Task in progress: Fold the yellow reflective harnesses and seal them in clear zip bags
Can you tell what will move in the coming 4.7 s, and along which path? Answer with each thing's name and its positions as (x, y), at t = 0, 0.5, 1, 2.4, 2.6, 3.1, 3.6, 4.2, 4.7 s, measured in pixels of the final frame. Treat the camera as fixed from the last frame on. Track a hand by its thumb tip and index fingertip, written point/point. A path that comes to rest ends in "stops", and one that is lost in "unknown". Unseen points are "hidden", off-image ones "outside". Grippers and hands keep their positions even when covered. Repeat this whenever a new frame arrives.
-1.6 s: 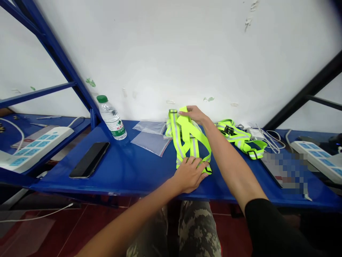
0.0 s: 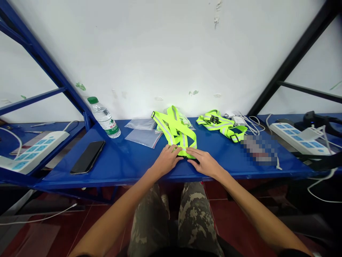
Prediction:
yellow reflective harness: (176, 131) (175, 131) (177, 134) (180, 136) (180, 136) (178, 137) (177, 138) (180, 140) (180, 143)
left hand: (183, 158)/(183, 151) (181, 150)/(181, 147) (181, 143)/(179, 149) (179, 145)/(182, 142) (180, 146)/(183, 144) (182, 145)/(183, 145) (178, 144)/(178, 149) (181, 138)/(179, 147) (180, 139)/(181, 141)
right hand: (189, 160)/(183, 152) (187, 153)/(183, 147) (184, 150)/(185, 152) (187, 143)/(187, 144) (189, 141)/(188, 141) (187, 161)/(183, 152) (186, 156)/(183, 153) (185, 145)/(188, 152) (183, 143)/(184, 146)

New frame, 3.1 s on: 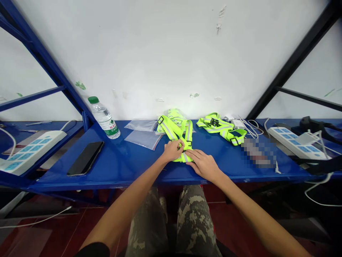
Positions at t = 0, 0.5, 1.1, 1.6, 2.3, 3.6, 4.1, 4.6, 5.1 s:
yellow reflective harness: (180, 138) (178, 140) (181, 142) (181, 145) (182, 146) (184, 152) (182, 153) (183, 151) (183, 149)
left hand: (183, 147)/(184, 147) (179, 146)/(179, 151) (182, 140)/(180, 149) (181, 141)/(182, 143) (181, 140)/(182, 133) (183, 140)/(183, 141) (183, 141)/(181, 140) (180, 145)/(181, 146) (180, 132)/(179, 138)
right hand: (188, 164)/(184, 154) (187, 158)/(184, 155) (187, 147)/(188, 154) (184, 145)/(185, 148) (185, 160)/(183, 150) (186, 146)/(187, 148) (184, 163)/(183, 151) (182, 160)/(184, 153) (181, 144)/(190, 150)

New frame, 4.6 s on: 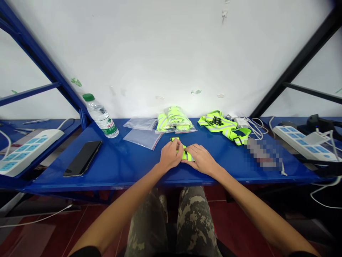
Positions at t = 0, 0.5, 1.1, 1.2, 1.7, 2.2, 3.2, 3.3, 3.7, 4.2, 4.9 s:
yellow reflective harness: (184, 151) (183, 149) (182, 148) (181, 149) (180, 149) (176, 144) (175, 145) (175, 145) (175, 146) (178, 144) (178, 147)
left hand: (181, 145)/(181, 146) (181, 131)/(180, 137) (177, 131)/(175, 134) (176, 130)/(175, 132) (172, 127)/(173, 131) (162, 138)/(162, 137) (166, 148)/(168, 145) (166, 147)/(167, 145) (165, 142)/(166, 138) (171, 141)/(174, 140) (174, 142)/(176, 139)
right hand: (183, 161)/(184, 153) (182, 144)/(191, 150) (179, 153)/(183, 140) (177, 160)/(180, 139) (176, 155)/(175, 143) (173, 149)/(172, 138) (173, 154)/(173, 138) (174, 154)/(173, 139) (175, 153)/(172, 141) (175, 149)/(174, 140) (176, 153)/(175, 142)

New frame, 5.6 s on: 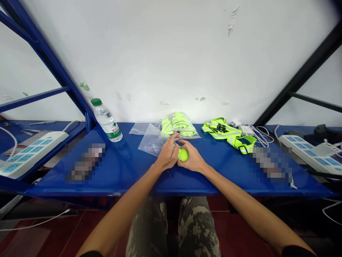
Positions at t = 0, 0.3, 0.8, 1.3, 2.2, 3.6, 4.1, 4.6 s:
yellow reflective harness: (182, 153) (182, 149) (187, 149) (186, 147) (179, 144) (178, 145) (182, 144) (183, 141)
clear zip bag: (155, 141) (159, 135) (172, 131) (174, 134) (169, 134) (173, 135) (179, 136) (181, 136)
left hand: (177, 145)/(180, 134) (172, 143)/(167, 134) (184, 143)/(179, 133) (191, 146)/(185, 138) (180, 136)/(179, 134) (183, 142)/(181, 138) (188, 149)/(186, 140) (193, 153)/(181, 136)
right hand: (178, 161)/(179, 150) (180, 154)/(184, 145) (189, 145)/(188, 144) (190, 140)/(188, 144) (185, 151)/(184, 139) (185, 154)/(188, 151) (189, 146)/(193, 148) (193, 143)/(193, 146)

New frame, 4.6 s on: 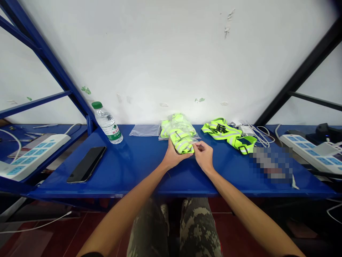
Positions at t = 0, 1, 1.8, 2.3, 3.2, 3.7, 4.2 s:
yellow reflective harness: (182, 142) (175, 133) (165, 141) (169, 146) (172, 148) (166, 145) (165, 145)
clear zip bag: (180, 137) (178, 138) (170, 142) (173, 150) (173, 146) (170, 144) (169, 145)
left hand: (192, 154)/(180, 137) (178, 145)/(184, 136) (190, 156)/(184, 144) (192, 152)/(187, 145) (190, 135)/(184, 139) (187, 133)/(185, 138) (181, 130)/(181, 134)
right hand: (192, 144)/(193, 147) (191, 146)/(192, 147) (188, 147)/(193, 146) (191, 145)/(195, 143) (186, 150)/(185, 150) (184, 151)/(182, 154) (186, 151)/(189, 147)

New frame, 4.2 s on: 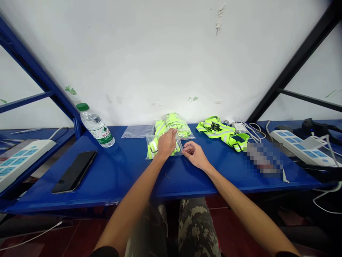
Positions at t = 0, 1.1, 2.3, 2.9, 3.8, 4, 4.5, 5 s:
left hand: (176, 131)/(175, 134) (177, 132)/(176, 136) (179, 134)/(178, 137) (180, 135)/(179, 138) (183, 137)/(182, 140) stops
right hand: (181, 152)/(184, 148) (181, 152)/(184, 146) (181, 152)/(186, 146) (181, 151)/(187, 146) (183, 148)/(189, 144) stops

